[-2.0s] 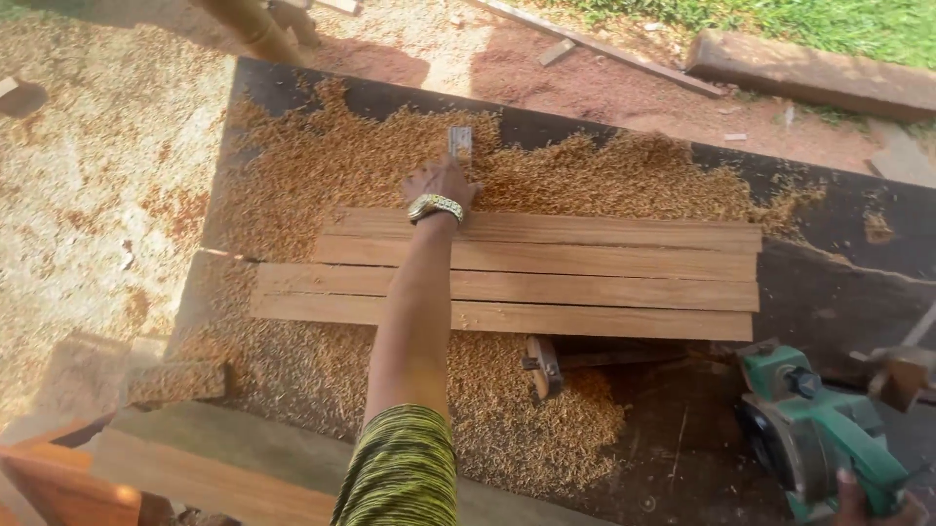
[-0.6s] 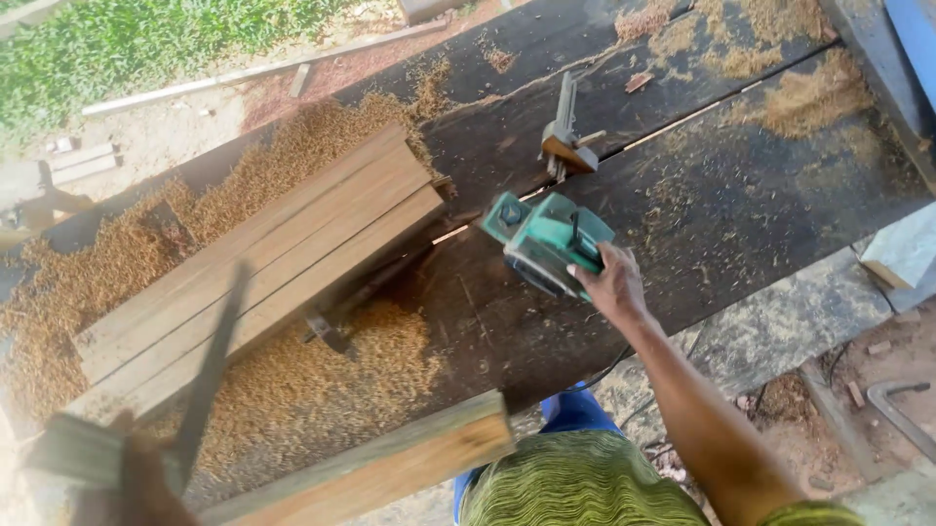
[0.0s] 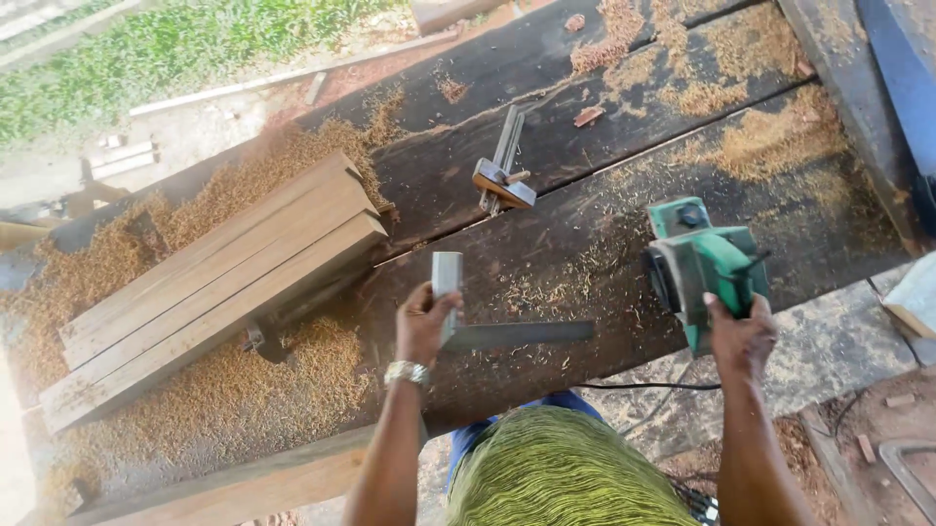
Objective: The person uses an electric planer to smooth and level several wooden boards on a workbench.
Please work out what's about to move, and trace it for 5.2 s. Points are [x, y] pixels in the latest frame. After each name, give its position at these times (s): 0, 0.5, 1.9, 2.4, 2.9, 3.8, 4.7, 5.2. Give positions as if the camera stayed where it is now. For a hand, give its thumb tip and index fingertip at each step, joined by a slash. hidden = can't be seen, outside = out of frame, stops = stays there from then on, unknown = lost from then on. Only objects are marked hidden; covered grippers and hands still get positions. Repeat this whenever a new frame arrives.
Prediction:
green electric planer: [705, 270] [684, 184] [686, 118] [503, 212] stops
metal try square: [475, 321] [524, 279] [512, 303] stops
bundle of planed boards: [219, 289] [219, 289] [219, 289] [219, 289] [338, 281] [340, 287] [279, 280] [358, 230]
left hand: [454, 294]/[451, 286] [489, 268]/[481, 261] [627, 159]/[619, 142] [142, 329]/[161, 325] [88, 410]/[102, 419] [98, 382]/[131, 408] [98, 326]/[117, 338] [187, 269]/[191, 282]
right hand: [700, 297]/[725, 303] [674, 282]/[694, 292] [689, 295]/[704, 296] unknown

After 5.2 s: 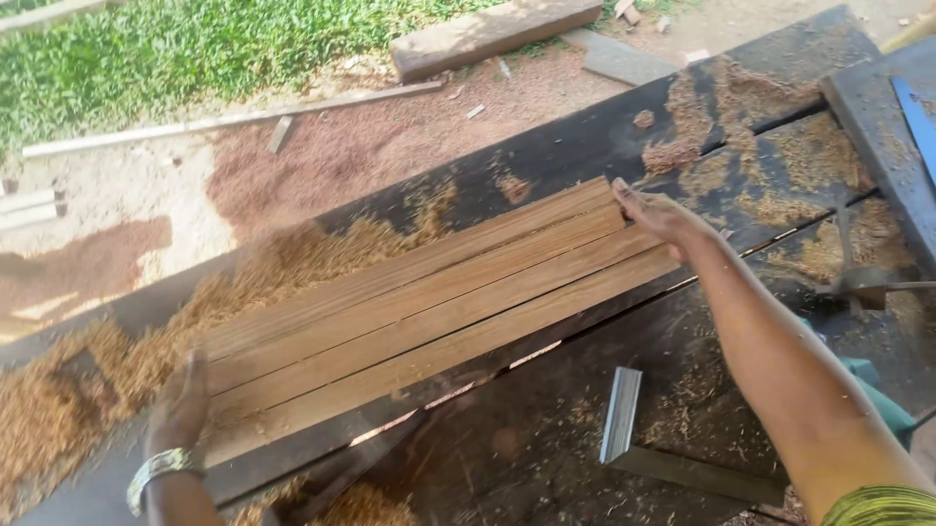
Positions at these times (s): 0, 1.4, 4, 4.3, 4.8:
metal try square: [641, 456] [641, 456] [641, 456] [641, 456] [658, 385]
bundle of planed boards: [431, 314] [514, 192] stops
left hand: [199, 353]/[182, 362] [341, 469]/[246, 506] outside [648, 478]/[611, 466] [651, 498]/[605, 486]
right hand: [618, 182]/[622, 192] [734, 253]/[730, 246] [699, 231]/[693, 228] [675, 405]/[667, 367] [664, 387]/[653, 352]

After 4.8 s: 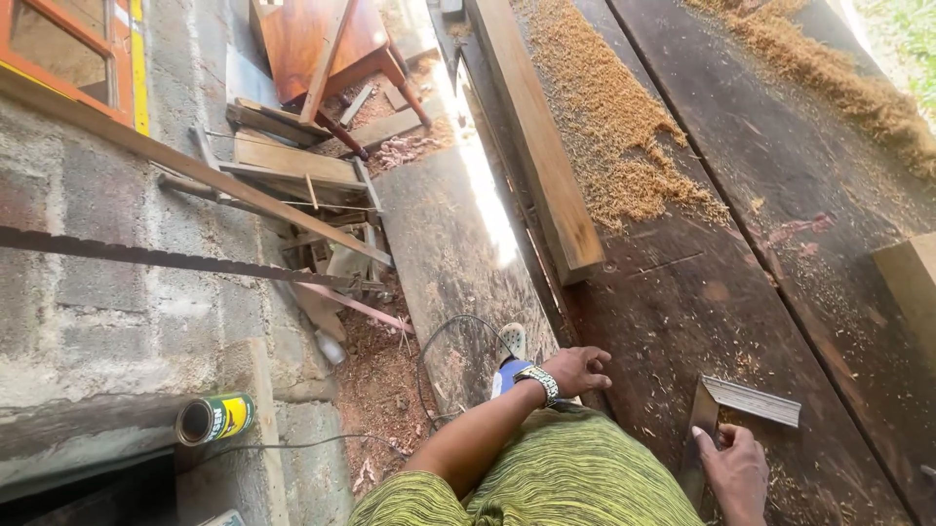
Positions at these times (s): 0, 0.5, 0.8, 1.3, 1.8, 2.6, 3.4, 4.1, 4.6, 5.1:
metal try square: [711, 409] [713, 390] stops
thick weathered board with planed edge: [534, 131] [534, 131] [520, 120] [524, 123] [528, 114] [611, 259] [684, 76] stops
left hand: [609, 386]/[606, 358] [552, 369]/[554, 347] [495, 331]/[496, 316] [462, 335]/[458, 330] [496, 295]/[496, 294] [571, 248]/[542, 214] [639, 134]/[636, 121] [573, 259]/[571, 212] [536, 251]/[545, 204] [436, 257]/[444, 253]
right hand: [693, 434]/[725, 433] [582, 323]/[629, 294] [537, 256]/[592, 210] [554, 260]/[600, 233] [558, 263]/[602, 233] [707, 421]/[705, 422] [841, 250]/[842, 244] [577, 365]/[630, 390] [548, 409]/[560, 406] [493, 436]/[485, 426]

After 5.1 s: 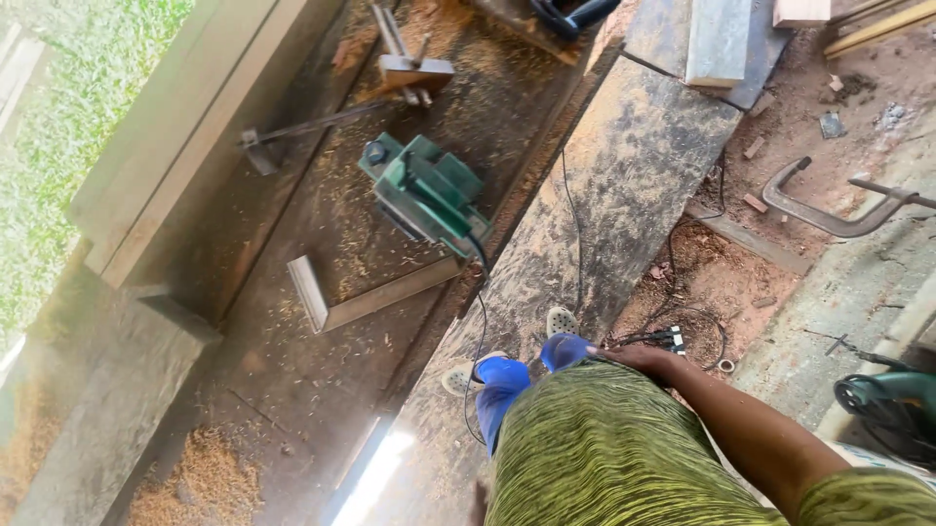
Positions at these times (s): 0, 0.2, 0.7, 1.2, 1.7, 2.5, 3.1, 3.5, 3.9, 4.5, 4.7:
grey weathered board: [718, 41] [718, 41] [718, 41] [718, 41] [718, 41] [718, 41] [553, 293] [596, 298] [599, 358] [527, 441] [531, 471]
left hand: [447, 505]/[442, 491] [477, 472]/[482, 459] [526, 467]/[525, 485] [514, 506]/[516, 499] outside [598, 474]/[594, 470] [609, 425]/[580, 424] [627, 449]/[594, 447] [623, 476]/[585, 468] [553, 525]/[523, 514] outside
right hand: [597, 352]/[598, 356] [594, 388]/[594, 394] [632, 448]/[628, 439] [640, 440]/[644, 449] [694, 487]/[703, 484] [666, 388]/[679, 374] [635, 409]/[661, 384] [666, 463]/[698, 443] [651, 500]/[657, 499] [626, 467]/[626, 437] [624, 466]/[610, 425]

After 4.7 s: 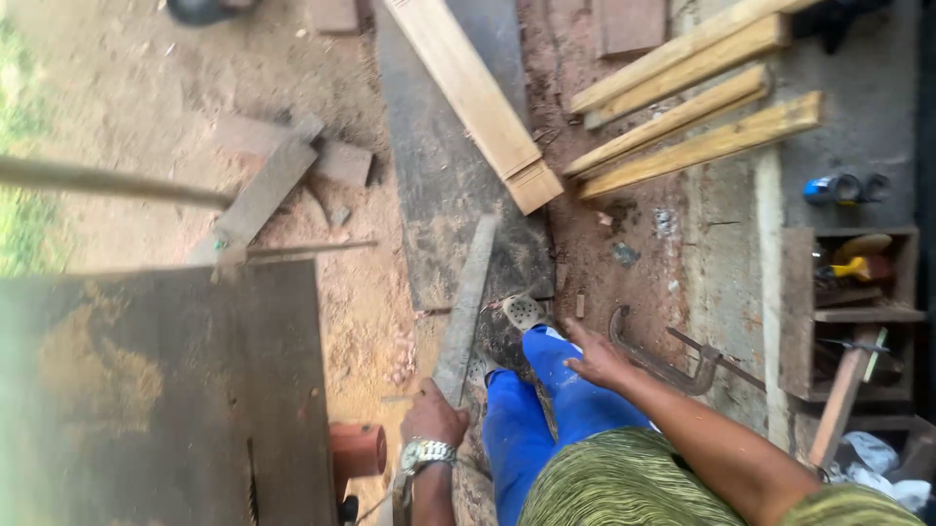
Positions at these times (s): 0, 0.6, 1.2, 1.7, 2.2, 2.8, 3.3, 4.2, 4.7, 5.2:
grey weathered board: [462, 321] [452, 400] [477, 347] [628, 134] [564, 86] [411, 54] [211, 125] [180, 186] stops
left hand: [459, 413]/[429, 392] [426, 504]/[427, 448] [176, 516]/[181, 471] [223, 163]/[261, 55] [155, 247]/[122, 151] outside [316, 307]/[325, 302] [259, 261]/[260, 262] [451, 196]/[448, 200] [467, 169]/[458, 166]
right hand: [567, 360]/[574, 314] [575, 412]/[567, 334] [694, 294]/[671, 217] outside outside outside [134, 123]/[94, 54] outside outside outside

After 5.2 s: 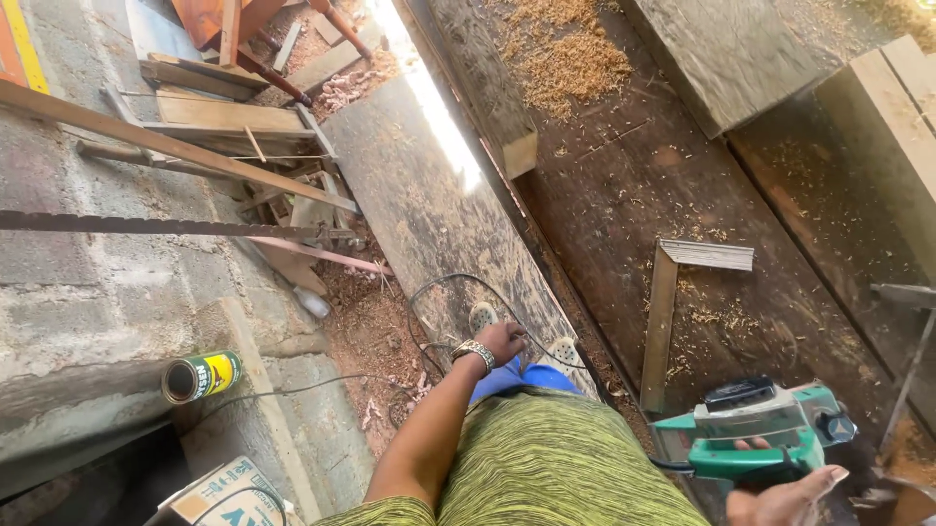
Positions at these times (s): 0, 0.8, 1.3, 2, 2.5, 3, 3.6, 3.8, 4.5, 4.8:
green electric planer: [760, 435] [706, 409] [520, 262] [418, 154] [412, 54] outside outside outside outside outside
left hand: [524, 342]/[524, 331] [574, 402]/[586, 386] [547, 393]/[574, 401] [345, 380]/[355, 372] [394, 330]/[398, 325] [405, 307]/[407, 302] [397, 290]/[402, 284] [398, 281]/[401, 279] [380, 241]/[384, 243] [347, 233]/[347, 235]
right hand: [846, 473]/[783, 435] [856, 447]/[778, 428] [693, 274]/[643, 292] [530, 169]/[523, 197] [497, 109]/[501, 139] [469, 60]/[477, 95] outside outside outside outside

